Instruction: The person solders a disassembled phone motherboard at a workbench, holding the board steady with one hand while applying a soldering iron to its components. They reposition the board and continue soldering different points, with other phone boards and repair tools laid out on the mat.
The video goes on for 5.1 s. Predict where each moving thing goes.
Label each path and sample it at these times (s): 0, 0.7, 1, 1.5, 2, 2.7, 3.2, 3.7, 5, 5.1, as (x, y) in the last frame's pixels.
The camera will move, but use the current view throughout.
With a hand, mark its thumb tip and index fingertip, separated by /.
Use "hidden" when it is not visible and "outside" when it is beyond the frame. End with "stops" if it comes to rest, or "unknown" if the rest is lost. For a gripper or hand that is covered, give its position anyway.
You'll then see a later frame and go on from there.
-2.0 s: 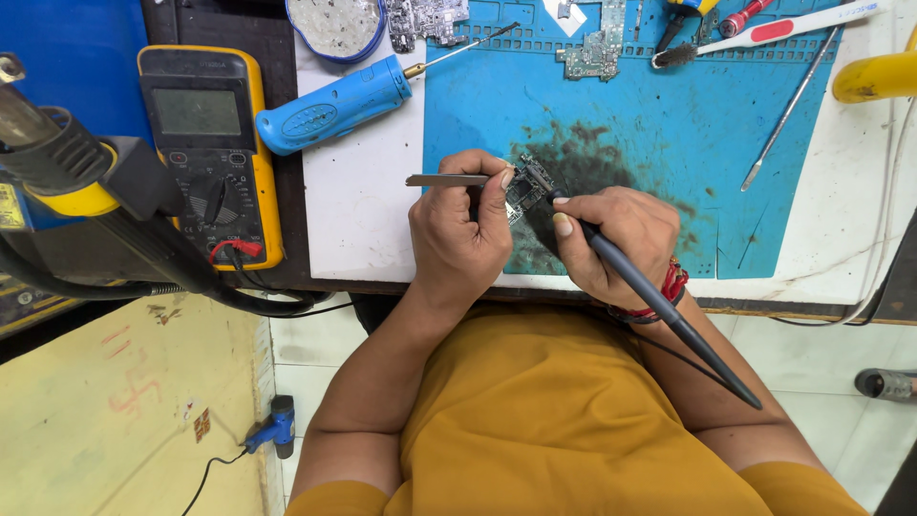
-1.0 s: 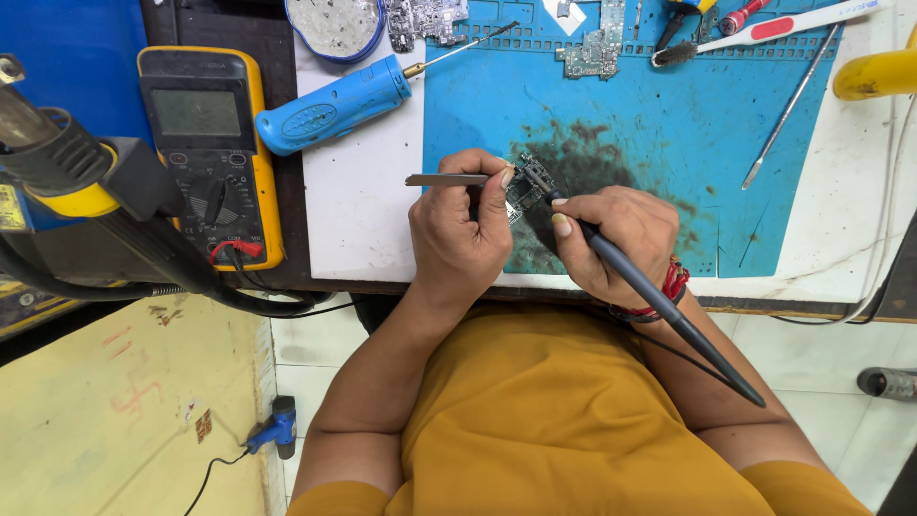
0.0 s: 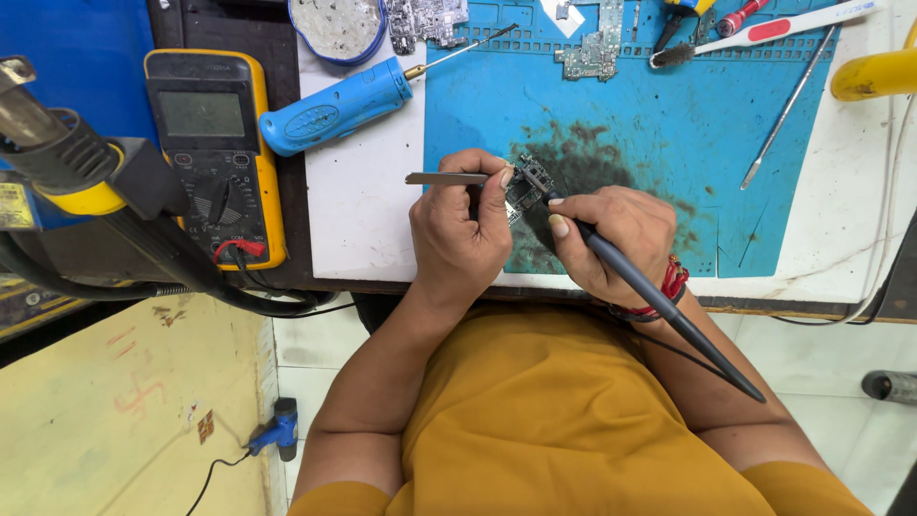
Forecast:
metal tweezers: (458, 179) (437, 169) (408, 161) (443, 170) (454, 181) stops
dark gray soldering iron: (612, 257) (602, 237) (552, 210) (607, 214) (626, 245) stops
left hand: (503, 168)/(496, 167) (488, 159)/(477, 153) (453, 148)/(440, 136) (489, 160)/(478, 155) (503, 173)/(494, 169) stops
right hand: (554, 210)/(567, 206) (560, 192)/(560, 174) (530, 198)/(525, 153) (576, 176)/(603, 148) (580, 207)/(587, 212) (575, 214)/(584, 216) stops

